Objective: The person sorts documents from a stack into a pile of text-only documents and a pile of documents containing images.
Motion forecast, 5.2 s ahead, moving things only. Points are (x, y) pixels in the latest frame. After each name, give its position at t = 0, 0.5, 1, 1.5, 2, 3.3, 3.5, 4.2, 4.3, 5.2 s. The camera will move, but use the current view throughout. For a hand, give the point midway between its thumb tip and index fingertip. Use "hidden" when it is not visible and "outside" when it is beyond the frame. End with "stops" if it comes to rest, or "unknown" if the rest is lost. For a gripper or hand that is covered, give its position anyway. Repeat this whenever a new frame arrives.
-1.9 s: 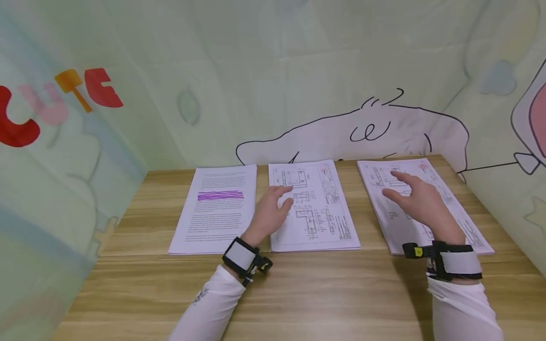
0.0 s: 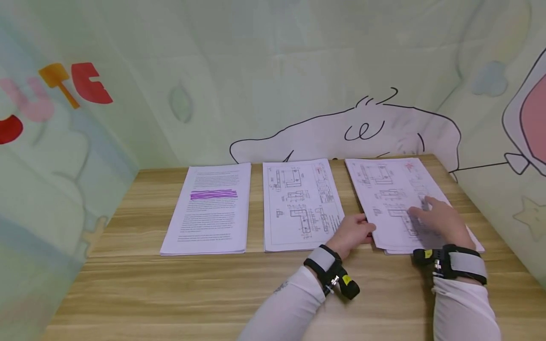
technical drawing sheet with red stamp: (399, 201) (389, 197) (369, 175) (335, 172) (311, 184) (306, 203) stops
text-only sheet: hidden (419, 199) (419, 199) (419, 199) (419, 199) (419, 199) (419, 199) (419, 199) (419, 199) (406, 203)
left hand: (381, 221) (364, 211) (344, 196) (309, 196) (289, 207) (276, 217) (277, 207) (342, 209) (353, 213) (382, 224)
right hand: (422, 203) (409, 194) (405, 180) (366, 185) (344, 195) (347, 205) (360, 195) (415, 188) (421, 191) (432, 206)

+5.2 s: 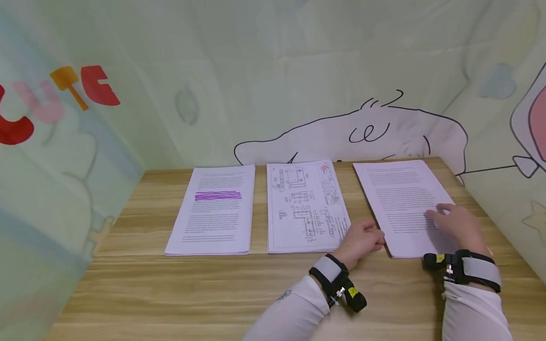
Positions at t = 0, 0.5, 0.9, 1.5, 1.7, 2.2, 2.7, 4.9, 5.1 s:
text-only sheet: (409, 205) (400, 204) (390, 198) (358, 165) (338, 162) (303, 160) (252, 173) (216, 207) (216, 207)
left hand: (386, 227) (385, 226) (367, 215) (332, 196) (311, 193) (276, 194) (229, 198) (205, 194) (222, 192)
right hand: (438, 209) (433, 206) (420, 199) (396, 177) (379, 174) (338, 186) (291, 194) (285, 196) (309, 193)

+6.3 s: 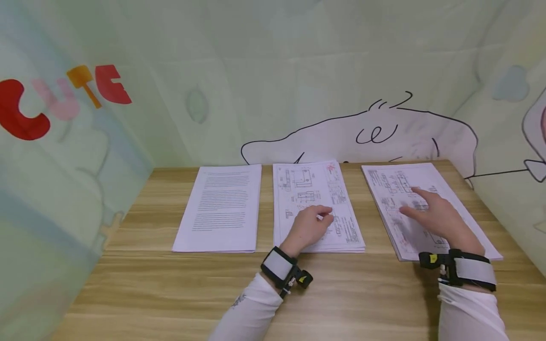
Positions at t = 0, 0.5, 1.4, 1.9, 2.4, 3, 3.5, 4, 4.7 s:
technical drawing sheet: (418, 204) (418, 204) (419, 205) (412, 204) (399, 197) (376, 172) (348, 171) (323, 180) (316, 202)
left hand: (339, 212) (371, 219) (396, 229) (396, 225) (376, 214) (344, 196) (316, 195) (298, 203) (288, 221)
right hand: (410, 198) (433, 203) (441, 209) (437, 208) (421, 197) (411, 181) (376, 184) (356, 191) (353, 202)

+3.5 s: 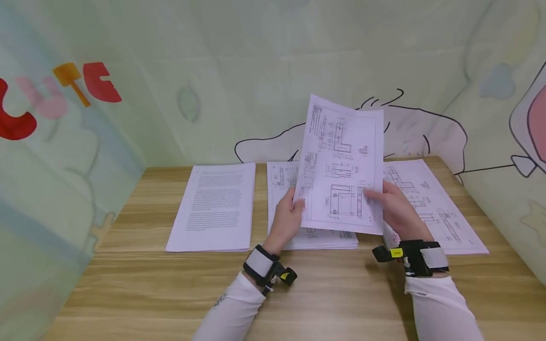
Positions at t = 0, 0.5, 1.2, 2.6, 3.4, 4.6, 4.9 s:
technical drawing sheet: (341, 170) (316, 179) (310, 200) stops
technical drawing sheet with red stamp: (421, 203) (421, 203) (421, 203) (421, 203) (421, 203) (404, 199) (398, 199)
left hand: (310, 193) (292, 201) (282, 219) (315, 204) (379, 224) (387, 218) (382, 215)
right hand: (368, 182) (349, 189) (346, 199) (383, 191) (434, 198) (426, 210) (421, 206)

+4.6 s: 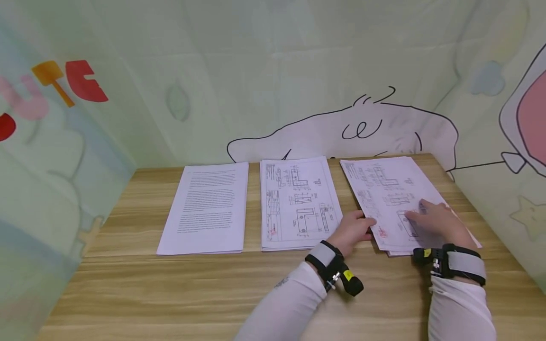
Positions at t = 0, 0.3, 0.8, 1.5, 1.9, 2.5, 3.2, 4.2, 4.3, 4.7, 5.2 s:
technical drawing sheet with red stamp: (397, 201) (390, 200) (372, 186) (327, 165) (305, 172) (300, 196) (303, 200) stops
left hand: (380, 216) (375, 214) (350, 206) (301, 189) (280, 196) (274, 212) (275, 219) (313, 194) (322, 196) (353, 205) (375, 220)
right hand: (418, 208) (414, 203) (402, 188) (359, 182) (340, 187) (336, 205) (341, 213) (380, 189) (385, 190) (403, 195) (429, 202)

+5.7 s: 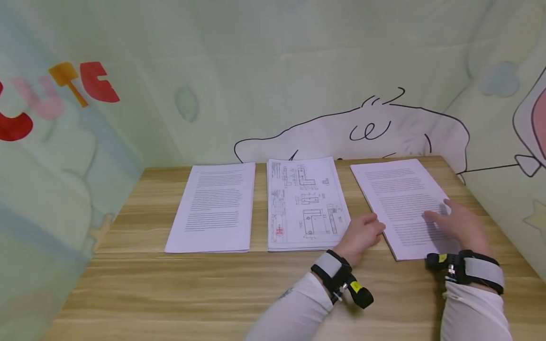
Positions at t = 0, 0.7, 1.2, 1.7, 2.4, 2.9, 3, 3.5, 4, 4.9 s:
text-only sheet: (408, 205) (403, 205) (391, 201) (368, 189) (319, 164) (283, 173) (274, 173) (231, 183) (214, 198) (216, 205)
left hand: (386, 219) (387, 216) (378, 213) (347, 201) (292, 188) (259, 197) (250, 199) (206, 208) (189, 216) (184, 214)
right hand: (440, 207) (437, 208) (428, 201) (406, 188) (352, 181) (317, 196) (308, 197) (273, 206) (255, 213) (254, 215)

